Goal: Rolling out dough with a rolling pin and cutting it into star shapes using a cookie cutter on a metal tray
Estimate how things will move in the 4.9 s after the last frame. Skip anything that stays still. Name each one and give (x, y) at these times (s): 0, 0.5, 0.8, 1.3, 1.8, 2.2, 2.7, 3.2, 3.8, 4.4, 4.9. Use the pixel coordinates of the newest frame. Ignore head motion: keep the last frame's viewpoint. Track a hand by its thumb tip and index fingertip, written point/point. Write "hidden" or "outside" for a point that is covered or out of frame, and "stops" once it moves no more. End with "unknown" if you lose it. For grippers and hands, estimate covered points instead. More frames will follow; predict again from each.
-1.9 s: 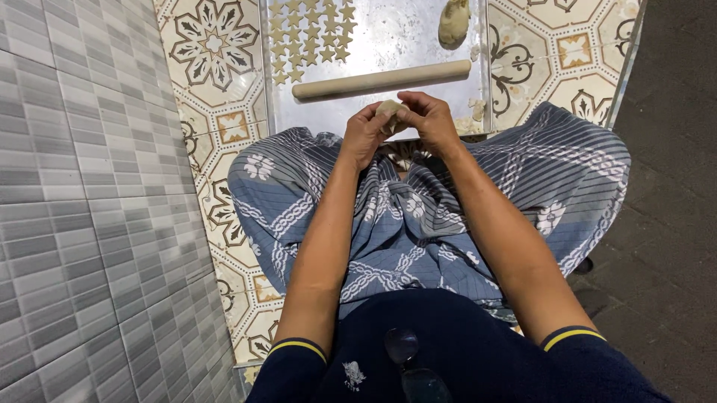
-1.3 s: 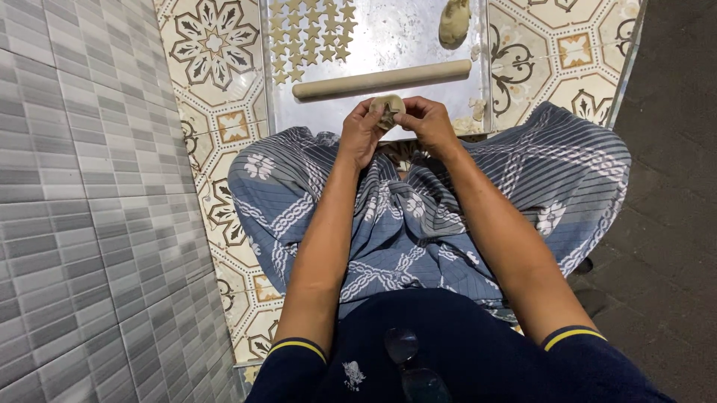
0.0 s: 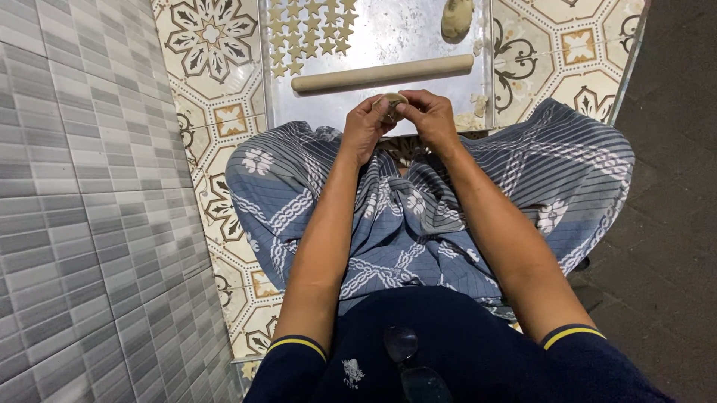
right hand: (396, 107)/(398, 95) (397, 108)/(399, 98) (399, 107)/(401, 92) (397, 117)/(399, 107) (395, 117)/(398, 106) (396, 112)/(399, 102) (397, 109)/(400, 95) (397, 113)/(400, 101) (397, 107)/(398, 102) (385, 123)/(384, 115) (399, 110)/(401, 97)

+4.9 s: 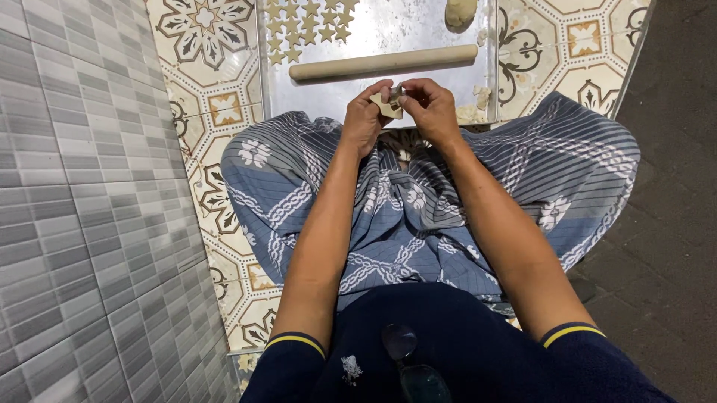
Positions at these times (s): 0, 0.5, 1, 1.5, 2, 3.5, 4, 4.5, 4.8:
metal star cookie cutter: (397, 95) (413, 81) (397, 98) (400, 101) (395, 101) hidden hidden hidden hidden
star-shaped dough cutout: hidden (413, 82) (397, 98) (400, 101) (396, 101) (380, 87) (315, 39) (284, 55) (292, 59)
left hand: (388, 89)/(390, 80) (376, 111)/(371, 85) (386, 92)/(390, 91) (392, 97)/(391, 90) (389, 93)/(394, 92) (372, 92)/(365, 76) (388, 104)/(388, 101) stops
right hand: (400, 100)/(403, 86) (419, 86)/(421, 77) (401, 101)/(405, 88) (403, 103)/(403, 89) (404, 102)/(403, 95) (380, 87)/(383, 78) (305, 33)/(306, 27) (278, 53)/(286, 59) (280, 60)/(295, 57)

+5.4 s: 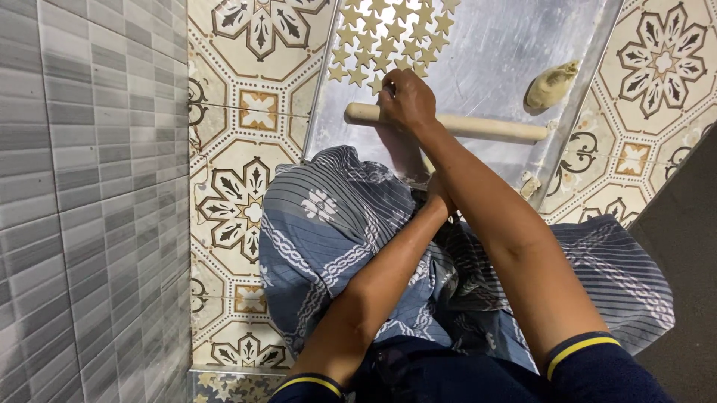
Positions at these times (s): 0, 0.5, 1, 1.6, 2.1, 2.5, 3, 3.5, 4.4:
small piece of dough: (428, 162) (428, 162) (428, 162) (442, 143) (461, 167) (459, 167) (463, 161) (460, 165) (465, 167)
metal star cookie cutter: hidden hidden hidden (479, 171) (496, 181) (511, 190) stops
left hand: (459, 174)/(451, 160) (457, 173)/(447, 155) (455, 174)/(446, 152) (438, 160)/(437, 145) (462, 178)/(462, 166) (457, 172)/(456, 168) (466, 168)/(464, 167) (462, 171)/(461, 162) (467, 170)/(468, 165)
right hand: (387, 94)/(388, 86) (386, 89)/(391, 84) (416, 92)/(421, 78) (475, 177)/(481, 166) (478, 185)/(477, 175) (475, 189)/(475, 176) (474, 180)/(477, 171) (472, 184)/(477, 177) (473, 189)/(480, 179)

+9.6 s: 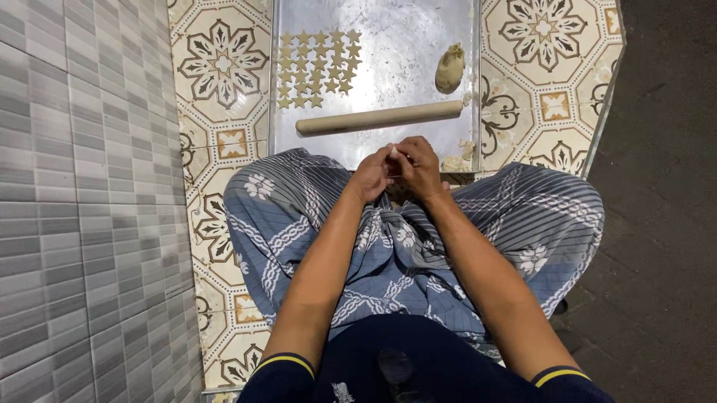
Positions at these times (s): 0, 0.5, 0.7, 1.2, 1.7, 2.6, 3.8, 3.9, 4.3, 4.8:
small piece of dough: (392, 149) (395, 152) (395, 148) (396, 151) (393, 152) (394, 132) (394, 123) (394, 126) (399, 126) (399, 131)
left hand: (393, 144)/(399, 156) (396, 148)/(405, 156) (391, 143)/(398, 154) (397, 149)/(404, 157) (396, 147)/(401, 160) (393, 128)/(402, 130) (390, 114)/(396, 119) (391, 115)/(401, 120) (396, 124)/(413, 122) (396, 130)/(409, 132)
right hand: (392, 153)/(393, 148) (396, 151)/(397, 148) (391, 154)/(393, 141) (398, 152)/(399, 148) (395, 159)/(396, 151) (394, 138)/(396, 132) (391, 127)/(392, 114) (394, 127)/(394, 118) (395, 133)/(399, 127) (397, 134)/(400, 125)

